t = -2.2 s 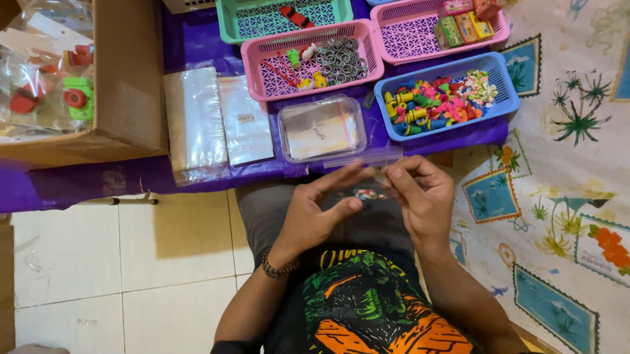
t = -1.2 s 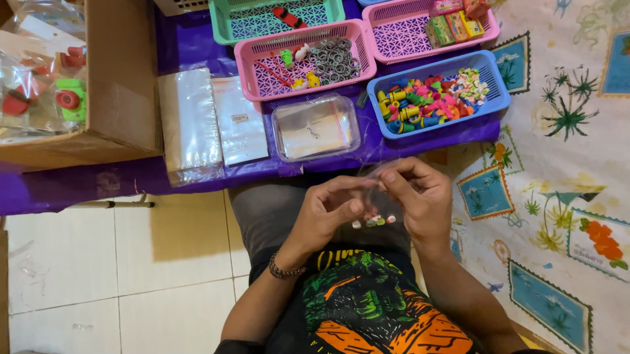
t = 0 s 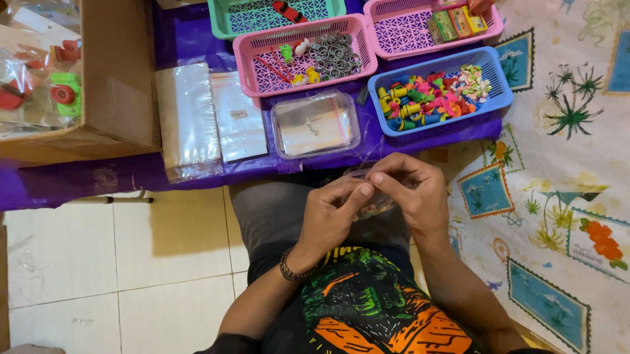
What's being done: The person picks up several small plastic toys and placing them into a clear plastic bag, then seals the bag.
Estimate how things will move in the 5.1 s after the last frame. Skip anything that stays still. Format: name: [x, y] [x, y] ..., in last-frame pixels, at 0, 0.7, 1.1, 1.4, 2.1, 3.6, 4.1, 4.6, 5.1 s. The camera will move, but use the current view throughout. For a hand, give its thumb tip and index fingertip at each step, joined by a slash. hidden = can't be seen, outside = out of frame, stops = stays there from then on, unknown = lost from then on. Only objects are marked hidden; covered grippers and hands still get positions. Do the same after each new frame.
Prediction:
clear plastic bag of small colorful beads: [372, 195] [370, 189] [364, 187] [361, 185] [363, 184] [352, 184] [352, 188] [364, 199] [368, 195]
left hand: [371, 185]/[376, 186] [371, 185]/[373, 169] [370, 189]/[371, 172] [374, 190]/[373, 174] [364, 184]/[367, 180] [341, 168]/[348, 159] [337, 168]/[347, 159] [360, 178]/[370, 171] [341, 171]/[361, 162]
right hand: [372, 175]/[373, 174] [384, 172]/[391, 163] [375, 172]/[377, 168] [379, 168]/[379, 169] [390, 148]/[391, 152] [384, 172]/[381, 163] [395, 177]/[390, 164] [387, 167]/[379, 158] [384, 171]/[384, 157]

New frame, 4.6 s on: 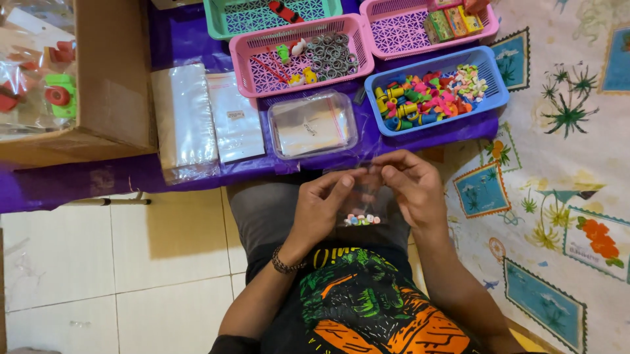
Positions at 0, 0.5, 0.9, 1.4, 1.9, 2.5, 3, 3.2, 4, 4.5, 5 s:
clear plastic bag of small colorful beads: [362, 199] [366, 194] [368, 185] [371, 182] [367, 183] [370, 182] [377, 188] [381, 197] [377, 198] [357, 195] [362, 192]
left hand: [358, 178]/[368, 170] [340, 171]/[359, 161] [344, 173]/[350, 158] [338, 168]/[344, 164] [338, 168]/[341, 157] [339, 177]/[344, 169] [344, 192]/[349, 194] [347, 202]/[353, 205] [353, 211]/[341, 193] [368, 205]/[348, 159] [358, 193]/[347, 164]
right hand: [385, 166]/[377, 157] [383, 170]/[382, 156] [394, 164]/[391, 160] [393, 166]/[393, 159] [397, 163]/[397, 154] [400, 168]/[409, 162] [406, 175]/[412, 184] [409, 183]/[415, 194] [417, 227]/[422, 154] [362, 195]/[369, 194] [394, 176]/[378, 184]

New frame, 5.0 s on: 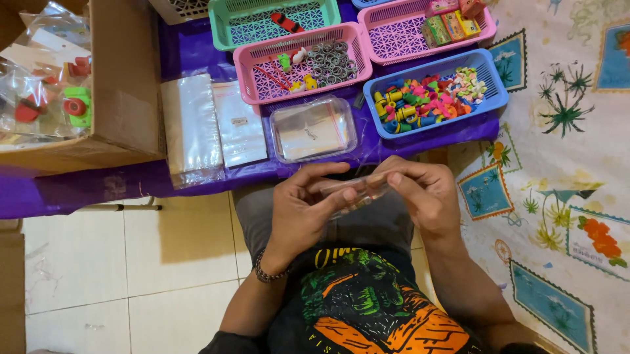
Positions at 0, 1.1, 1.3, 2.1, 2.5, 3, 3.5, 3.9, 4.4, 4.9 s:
clear plastic bag of small colorful beads: [358, 192] [192, 158] [139, 139] hidden hidden hidden hidden hidden hidden hidden
clear plastic bag for toy stamps: hidden hidden hidden hidden hidden hidden hidden hidden [319, 124] [360, 122]
left hand: [354, 192]/[344, 165] [181, 176]/[167, 161] [135, 164]/[114, 150] [126, 127]/[79, 116] [107, 124]/[55, 115] [317, 160]/[312, 144] [330, 159]/[329, 156] [330, 159]/[329, 153] [332, 163]/[329, 153] [331, 160]/[326, 144]
right hand: [388, 175]/[374, 184] [209, 159]/[207, 151] [169, 143]/[165, 136] [89, 90]/[80, 89] [146, 107]/[92, 92] [344, 138]/[336, 131] [348, 129]/[349, 124] [331, 137]/[337, 134] [334, 129]/[336, 128] [385, 122]/[400, 100]

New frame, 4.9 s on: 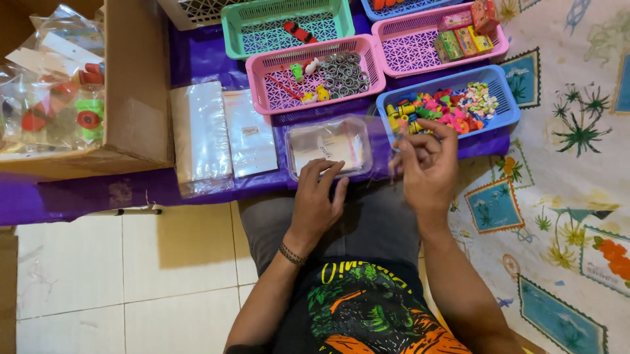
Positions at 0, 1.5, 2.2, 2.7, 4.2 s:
clear plastic bag for toy stamps: [379, 143] [375, 204] [382, 217] [375, 222] [375, 211]
left hand: [347, 178]/[343, 163] [368, 217]/[363, 195] [360, 210]/[378, 200] [360, 212]/[381, 203] [366, 250]/[369, 181]
right hand: [405, 143]/[421, 123] [380, 208]/[385, 204] [398, 213]/[383, 206] [390, 214]/[386, 207] [385, 220]/[387, 202]

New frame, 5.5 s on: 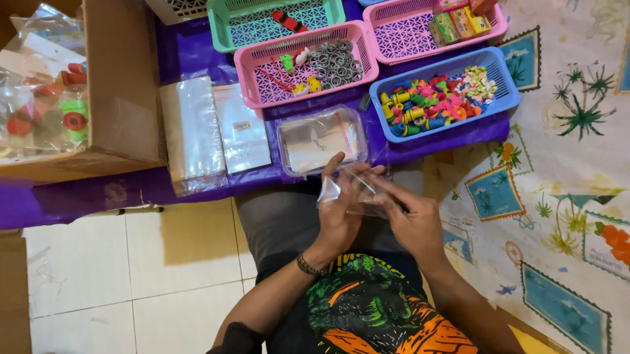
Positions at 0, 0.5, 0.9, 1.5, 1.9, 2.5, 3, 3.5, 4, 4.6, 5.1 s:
clear plastic bag for toy stamps: [352, 192] [341, 186] [340, 185] [338, 185] [336, 186] [343, 185] [344, 184] [340, 187] [337, 186] [336, 187] [342, 186]
blue toy stamp: hidden hidden hidden [384, 179] [394, 188] [358, 190] [344, 187] [338, 182] [335, 180] [334, 180] [342, 183]
green toy stamp with yellow base: hidden hidden hidden hidden hidden hidden hidden hidden hidden [385, 179] [349, 196]
left hand: [346, 184]/[339, 154] [315, 167]/[326, 146] [314, 167]/[327, 146] [309, 166]/[325, 146] [305, 168]/[322, 147] [322, 173]/[331, 146] [330, 176]/[336, 148] [317, 170]/[326, 143] [319, 169]/[325, 142] [317, 170]/[324, 143] [331, 177]/[332, 148]
right hand: [372, 194]/[369, 177] [400, 165]/[397, 154] [397, 128]/[402, 122] [389, 186]/[395, 175] [395, 191]/[405, 183] [366, 196]/[368, 186] [361, 200]/[342, 193] [428, 110]/[425, 103] [425, 101]/[426, 85] [390, 190]/[396, 173] [354, 201]/[352, 191]

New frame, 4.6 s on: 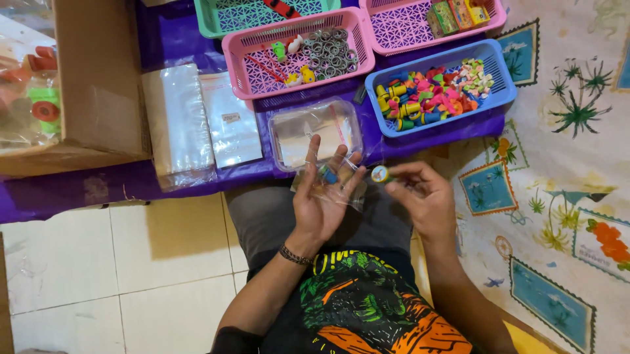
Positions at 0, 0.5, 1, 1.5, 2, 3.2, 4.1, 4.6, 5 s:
clear plastic bag for toy stamps: [330, 182] [336, 181] [333, 183] [352, 188] [376, 180] [366, 197] [369, 202] stops
blue toy stamp: [328, 175] [337, 178] [332, 177] [347, 182] [366, 181] [363, 200] [366, 218] [370, 221] [368, 217]
green toy stamp with yellow base: [380, 174] [343, 192] [324, 177] [339, 194] [376, 190] [378, 200] [380, 217] [383, 222] [381, 217]
left hand: [310, 164]/[317, 136] [325, 173]/[326, 142] [326, 173]/[317, 140] [325, 211]/[313, 138] [353, 176]/[355, 170] [353, 185]/[370, 157] [370, 184]/[383, 173] [371, 188]/[386, 179] [367, 183]/[378, 169]
right hand: [385, 185]/[392, 168] [349, 197]/[347, 187] [361, 200]/[349, 195] [388, 185]/[392, 185] [390, 157]/[406, 142] [383, 176]/[385, 173] [374, 172]/[381, 158] [383, 168]/[387, 154] [381, 179]/[378, 171]

